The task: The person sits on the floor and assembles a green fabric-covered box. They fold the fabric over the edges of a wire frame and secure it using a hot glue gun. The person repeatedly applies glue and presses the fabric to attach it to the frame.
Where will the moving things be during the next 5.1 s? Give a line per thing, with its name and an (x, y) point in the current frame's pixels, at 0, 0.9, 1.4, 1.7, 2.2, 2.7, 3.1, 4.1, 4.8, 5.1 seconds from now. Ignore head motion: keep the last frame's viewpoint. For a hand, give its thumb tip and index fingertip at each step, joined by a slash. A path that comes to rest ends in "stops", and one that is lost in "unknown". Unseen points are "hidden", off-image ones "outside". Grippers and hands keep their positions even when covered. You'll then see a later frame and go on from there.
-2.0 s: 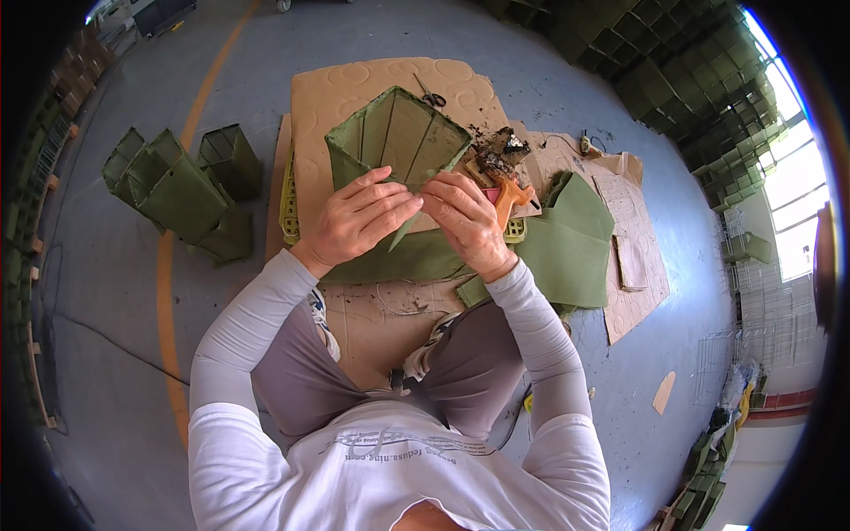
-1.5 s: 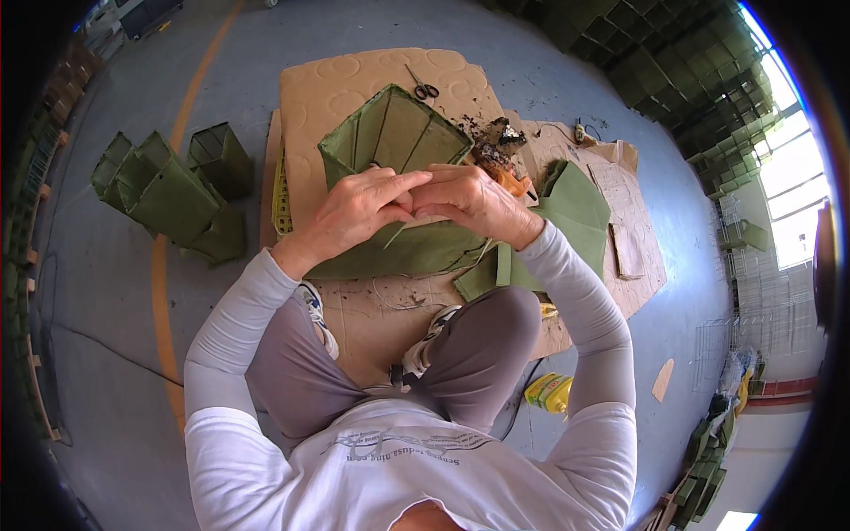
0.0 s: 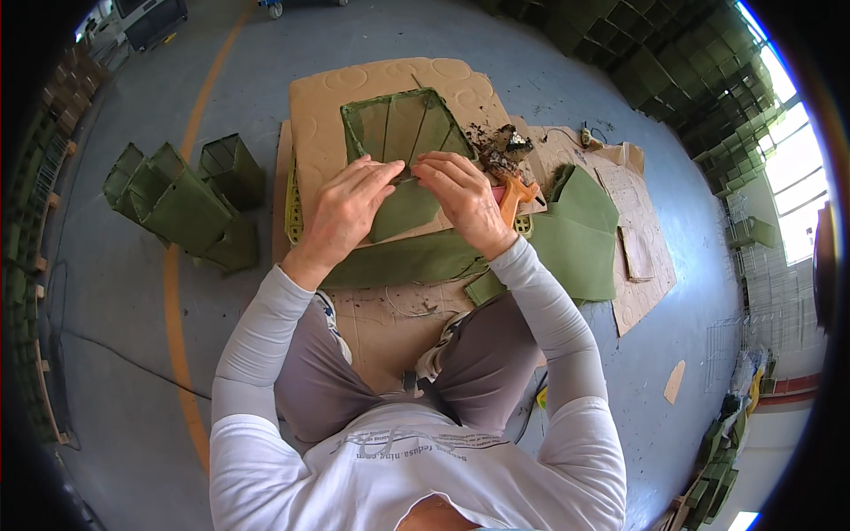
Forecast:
left hand: (393, 187)/(405, 160) (404, 182)/(411, 156) (409, 179)/(421, 151) (415, 183)/(423, 156) (413, 176)/(420, 158) (373, 161)/(372, 135) (399, 184)/(401, 164) (403, 173)/(410, 149) (397, 183)/(414, 158) (353, 95)/(349, 78)
right hand: (425, 183)/(419, 166) (444, 183)/(439, 166) (429, 182)/(422, 173) (434, 183)/(428, 166) (439, 177)/(433, 165) (423, 184)/(416, 166) (418, 181)/(410, 171) (418, 171)/(416, 166) (416, 171)/(434, 169) (410, 169)/(417, 153)

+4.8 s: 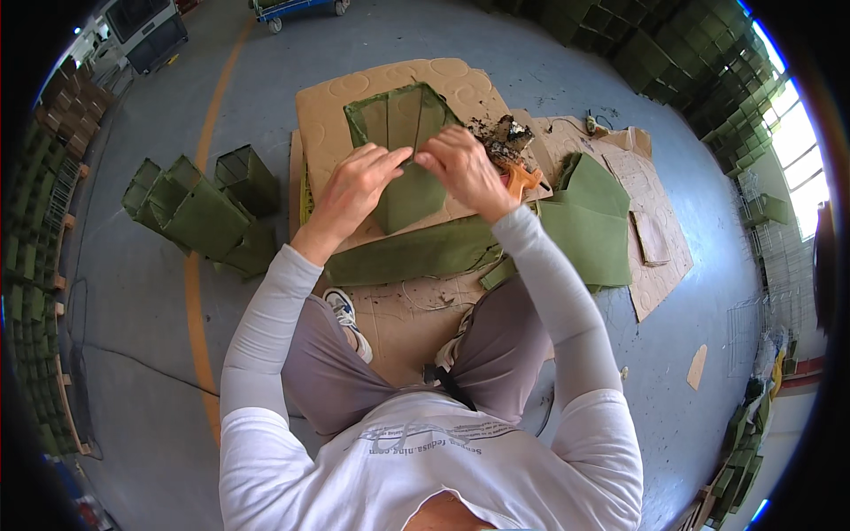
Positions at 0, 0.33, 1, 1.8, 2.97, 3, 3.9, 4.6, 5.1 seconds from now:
green fabric-covered wire box: (402, 151) (406, 144) (397, 138) (398, 154) (408, 177) (408, 177) (411, 181) (407, 182) (399, 182)
left hand: (398, 173)/(412, 149) (351, 97)/(347, 82) (352, 108)/(347, 94) (394, 93)/(387, 68) (405, 167)/(401, 160) (406, 170)/(403, 162) (406, 189)/(408, 164) (403, 192)/(405, 165) (388, 186)/(389, 158)
right hand: (416, 161)/(433, 158) (409, 160)/(415, 144) (427, 160)/(423, 143) (427, 201)/(418, 184) (432, 227)/(426, 245) (432, 228)/(429, 245) (448, 229)/(444, 246) (428, 236)/(421, 254) (383, 256)/(367, 269)

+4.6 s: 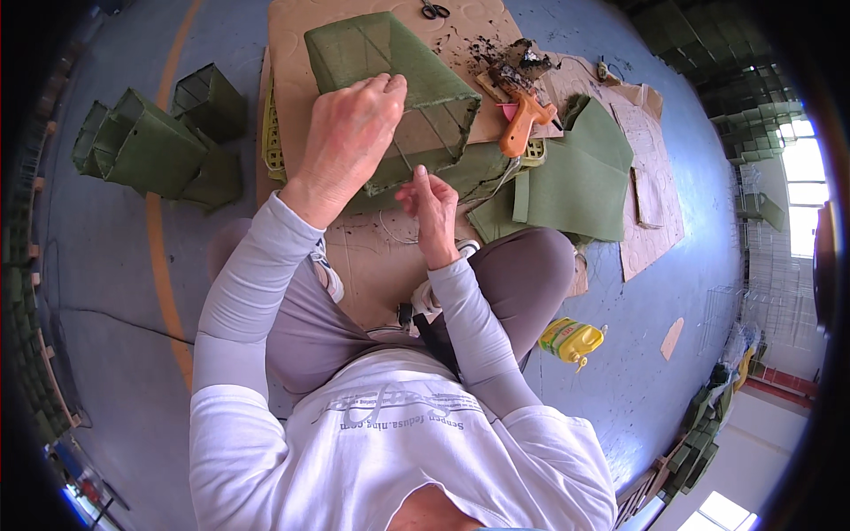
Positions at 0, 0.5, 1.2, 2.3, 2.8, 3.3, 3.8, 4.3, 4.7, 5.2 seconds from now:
green fabric-covered wire box: (396, 100) (386, 99) (369, 100) (390, 63) (354, 32) (349, 41) (346, 69) (360, 84) (365, 93) (371, 96)
orange hot glue gun: (523, 113) (523, 113) (523, 113) (524, 108) (522, 99) (534, 94) (566, 105) (488, 213) (478, 211) (481, 215)
left hand: (390, 112)/(396, 78) (371, 103)/(376, 68) (339, 87)/(333, 62) (385, 27)/(370, 35) outside/(301, 7) (305, 22)/(292, 26) (315, 68)/(300, 49) (330, 105)/(326, 67) (344, 113)/(342, 70) (355, 121)/(348, 68)
right hand: (416, 166)/(406, 187) (359, 188)/(339, 204) (366, 176)/(342, 199) (494, 134)/(517, 128) (520, 112)/(524, 112) (502, 113)/(514, 99) (555, 143)/(555, 104) (478, 278)/(471, 219) (469, 272)/(461, 224) (470, 280)/(463, 235)

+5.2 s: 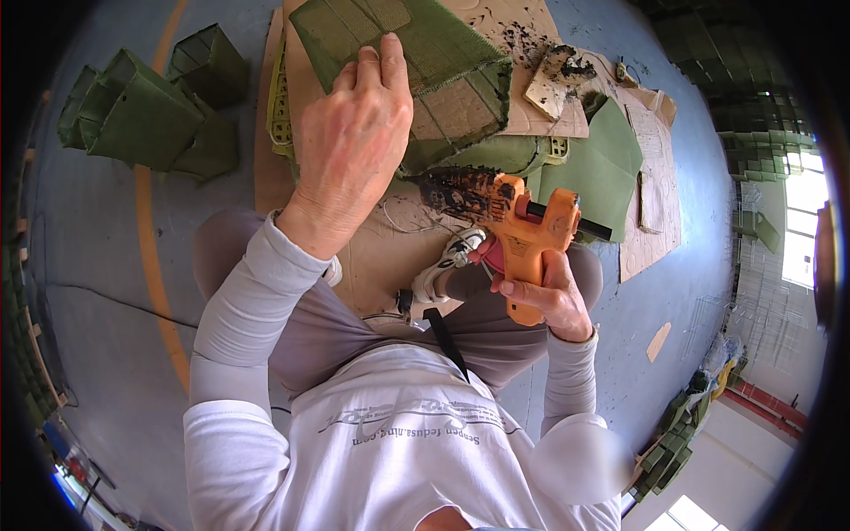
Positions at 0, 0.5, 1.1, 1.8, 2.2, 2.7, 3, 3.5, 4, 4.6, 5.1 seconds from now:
green fabric-covered wire box: (409, 73) (410, 75) (411, 74) (412, 73) (415, 73) (413, 67) (416, 68) (398, 62) (358, 32) (297, 4) (365, 14)
orange hot glue gun: (521, 223) (518, 220) (516, 226) (513, 226) (513, 226) (524, 222) (509, 226) (580, 213) (605, 148) (552, 116) (565, 98)
left hand: (386, 99)/(388, 37) (386, 101)/(392, 38) (380, 89)/(385, 38) (383, 96)/(387, 35) (381, 90)/(386, 40) (382, 95)/(379, 37) (386, 93)/(386, 36) (345, 60)/(326, 17) (285, 8)/(265, 6) (226, 16)/(220, 39) outside
right hand: (499, 290)/(492, 238) (497, 285)/(489, 239) (490, 288)/(486, 242) (487, 285)/(480, 241) (485, 282)/(479, 247) (498, 281)/(487, 244) (485, 283)/(474, 245) (560, 268)/(543, 211) (597, 150)/(584, 137) (541, 109)/(535, 126) (548, 91)/(553, 112)

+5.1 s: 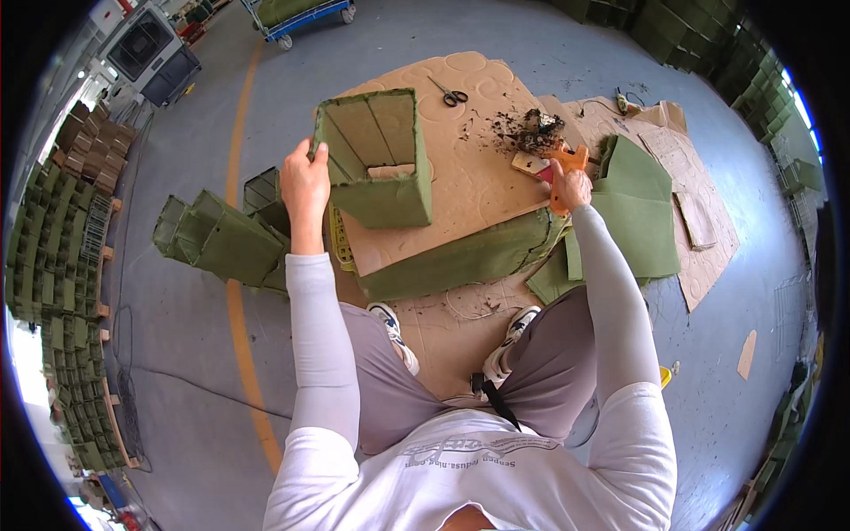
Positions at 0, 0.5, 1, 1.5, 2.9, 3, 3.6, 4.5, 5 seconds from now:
green fabric-covered wire box: (376, 157) (373, 157) (371, 160) (378, 176) stops
left hand: (321, 140)/(309, 140) (298, 130)/(294, 128) (369, 160)/(356, 135) (364, 188)/(362, 168) (363, 188)/(350, 152) (357, 179)/(342, 147) (360, 176)/(348, 149) (369, 182)/(359, 154) (409, 205)/(372, 155)
right hand: (549, 161)/(564, 177) (538, 176)/(564, 181) (495, 135)/(489, 127) (460, 139)/(455, 129) (416, 120)/(410, 106) (418, 159)/(404, 147) (416, 186)/(406, 177) (411, 183)/(408, 175) (415, 177)/(411, 172)

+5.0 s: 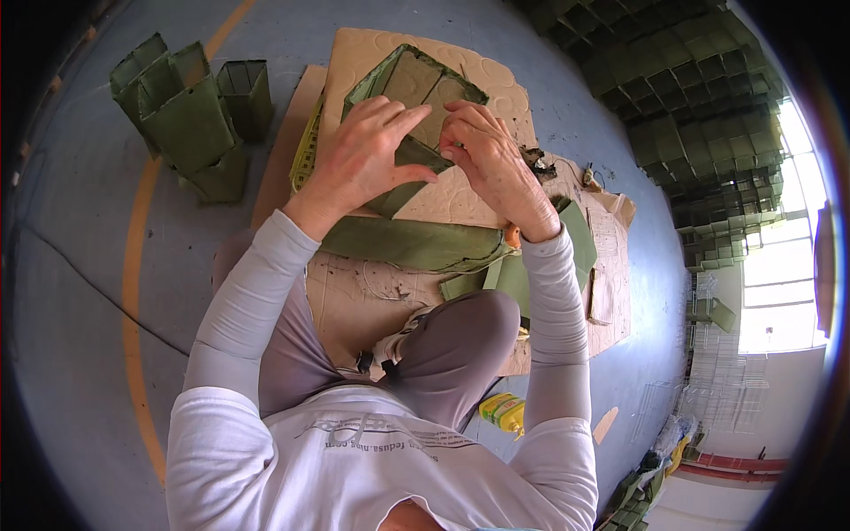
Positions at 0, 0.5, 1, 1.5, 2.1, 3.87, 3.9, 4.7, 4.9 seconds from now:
green fabric-covered wire box: (409, 129) (411, 128) (411, 125) (412, 126) (411, 126) (423, 140) (424, 145) (434, 203) (434, 204)
left hand: (428, 172)/(427, 107) (433, 167)/(425, 110) (431, 165)/(427, 108) (429, 164)/(429, 108) (426, 159)/(425, 106) (424, 207)/(435, 156) (424, 216)/(437, 167) (416, 274)/(438, 250) (415, 276)/(436, 252)
right hand: (448, 151)/(450, 144) (446, 153)/(450, 144) (462, 193)/(458, 176) (453, 183)/(453, 159) (507, 138)/(507, 123) (465, 215)/(470, 197) (460, 229)/(465, 214) (446, 298)/(456, 278) (445, 309)/(454, 289)

